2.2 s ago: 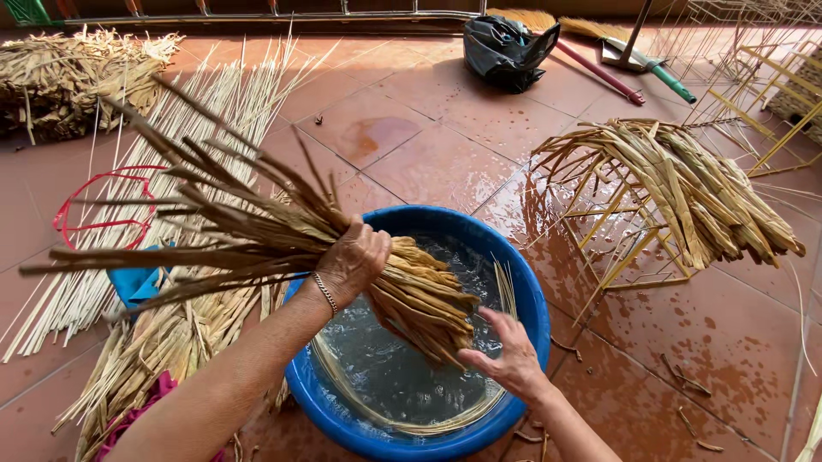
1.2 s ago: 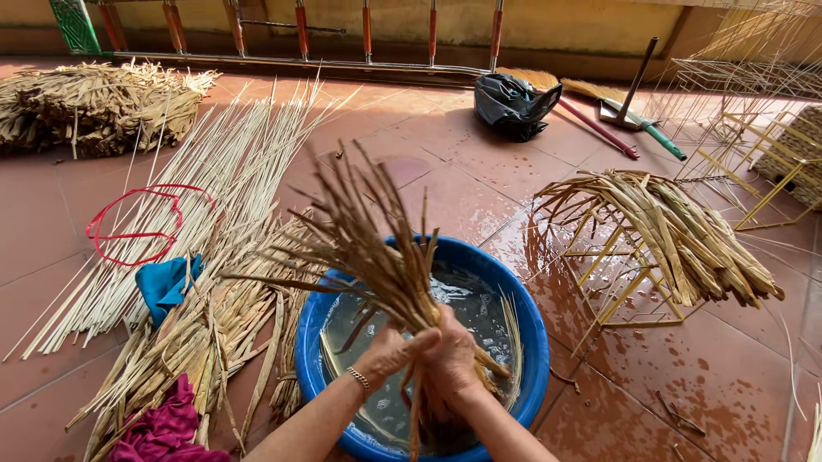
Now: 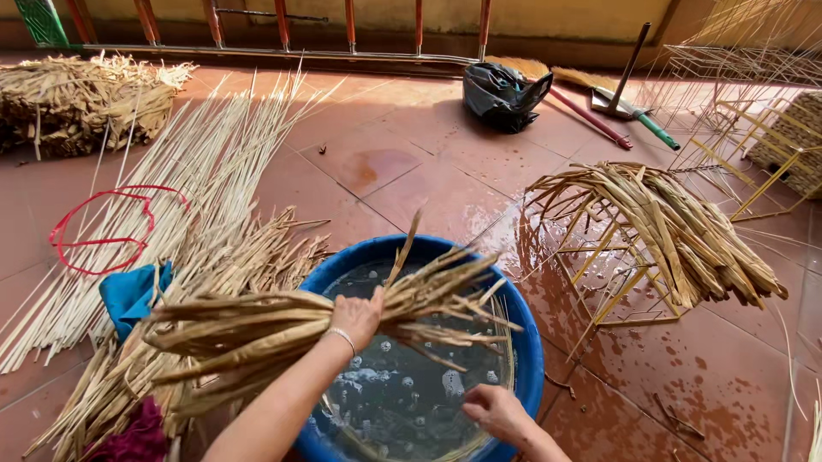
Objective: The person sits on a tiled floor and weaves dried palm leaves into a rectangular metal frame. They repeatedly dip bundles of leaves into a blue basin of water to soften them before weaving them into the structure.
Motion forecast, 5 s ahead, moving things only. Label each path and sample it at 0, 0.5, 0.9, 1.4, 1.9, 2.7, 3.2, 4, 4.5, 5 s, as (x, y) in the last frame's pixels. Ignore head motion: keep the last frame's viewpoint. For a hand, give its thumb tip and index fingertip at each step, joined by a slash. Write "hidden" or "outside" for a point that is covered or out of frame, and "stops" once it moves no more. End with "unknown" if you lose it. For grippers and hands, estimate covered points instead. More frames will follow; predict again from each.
bundle of dried palm leaves: (327, 323) (339, 363) (352, 358) (354, 365) (332, 368) (345, 367) (344, 363) (311, 294) (322, 344) (328, 303)
left hand: (368, 311)/(378, 286) (384, 371)/(388, 362) (392, 375)/(395, 367) (400, 383)/(400, 381) (386, 391)/(385, 381) (386, 370)/(387, 369) (378, 366)/(380, 366) (344, 289)/(347, 282) (365, 317)/(367, 318) (336, 298)/(337, 293)
right hand: (466, 407)/(467, 400) (465, 410)/(440, 372) (460, 406)/(441, 368) (408, 392)/(410, 337) (411, 391)/(409, 347) (447, 383)/(446, 381) (460, 376)/(459, 375) (506, 360)/(509, 347) (508, 398)/(509, 384) (486, 428)/(484, 418)

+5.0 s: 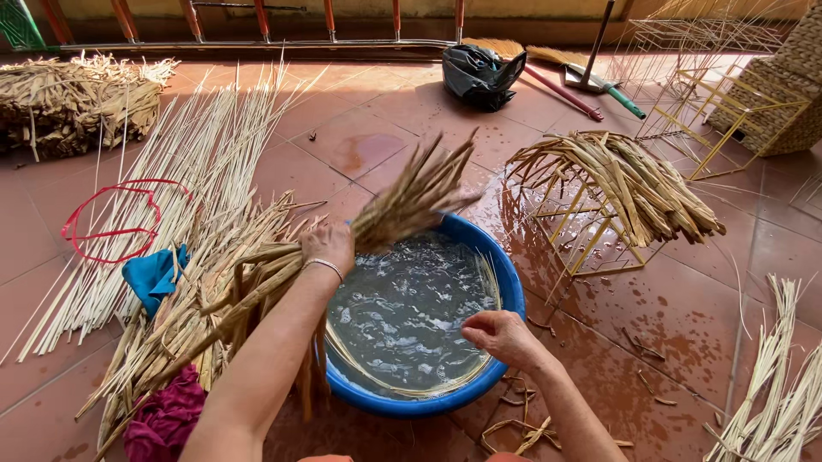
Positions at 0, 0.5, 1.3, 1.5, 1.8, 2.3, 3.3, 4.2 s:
bundle of dried palm leaves: (331, 250) (336, 230) (426, 274) (426, 274) (456, 271) (440, 301) (359, 274) (535, 137)
left hand: (338, 246)/(338, 243) (372, 228)/(337, 209) (463, 237)/(458, 217) (449, 226)/(445, 212) (475, 239)/(470, 216) (440, 346)/(440, 284) (376, 258)/(379, 250) (522, 159)/(510, 163)
right hand: (465, 336)/(464, 332) (405, 350)/(422, 286) (401, 316)/(414, 271) (408, 322)/(415, 272) (440, 305)/(441, 268) (431, 275)/(441, 254) (360, 335)/(390, 260) (545, 187)/(534, 155)

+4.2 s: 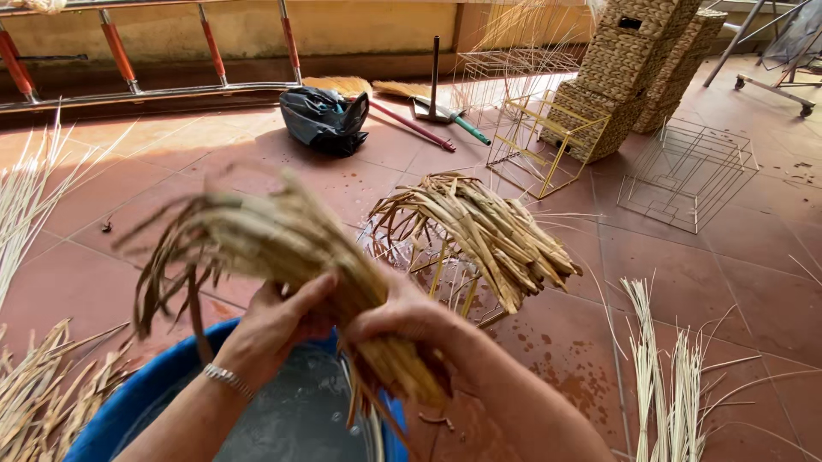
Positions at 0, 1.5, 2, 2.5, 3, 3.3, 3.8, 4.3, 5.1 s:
bundle of dried palm leaves: (315, 267) (473, 210) (482, 261) stops
curved bunch of thin pale reeds: (372, 430) (372, 430) (372, 430) outside (351, 457) stops
single long dried palm leaf: outside outside outside outside outside (498, 455) (319, 372) (223, 429) outside
single thin curled palm leaf: outside outside outside outside outside outside outside outside (269, 409)
left hand: (321, 280)/(317, 275) (355, 406)/(353, 404) (377, 442)/(368, 443) outside outside outside (312, 428)/(329, 428) outside outside
right hand: (353, 331)/(336, 271) (485, 251)/(492, 212) (415, 349)/(413, 343) outside outside outside outside outside outside

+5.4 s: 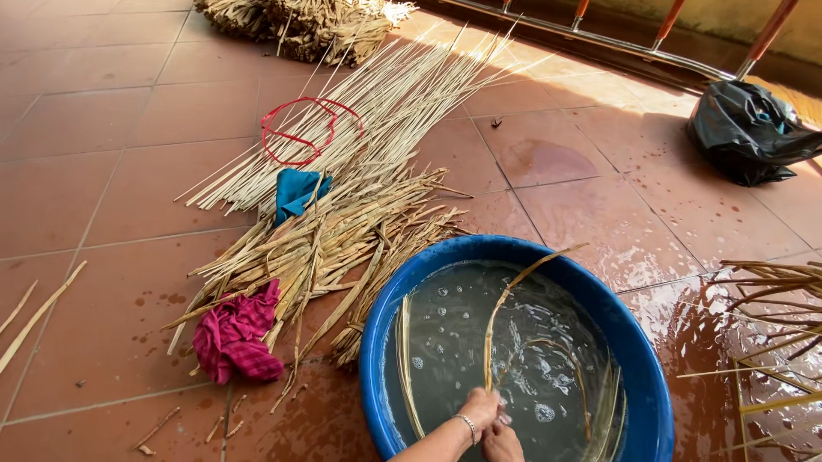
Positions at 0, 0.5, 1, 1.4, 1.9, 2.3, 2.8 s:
single long dried palm leaf: (498, 305) (467, 331) (486, 401) (558, 340) (508, 411) (493, 335) outside
single thin curled palm leaf: (555, 346) (478, 403) (498, 412) (555, 335) (513, 427) (728, 402) outside
left hand: (500, 390)/(502, 400) (463, 332)/(466, 350) (433, 296)/(439, 311) (480, 361)/(462, 361) (502, 344)/(505, 351) (470, 334)/(459, 338) outside
right hand: (481, 410)/(482, 415) (491, 443)/(494, 451) unknown

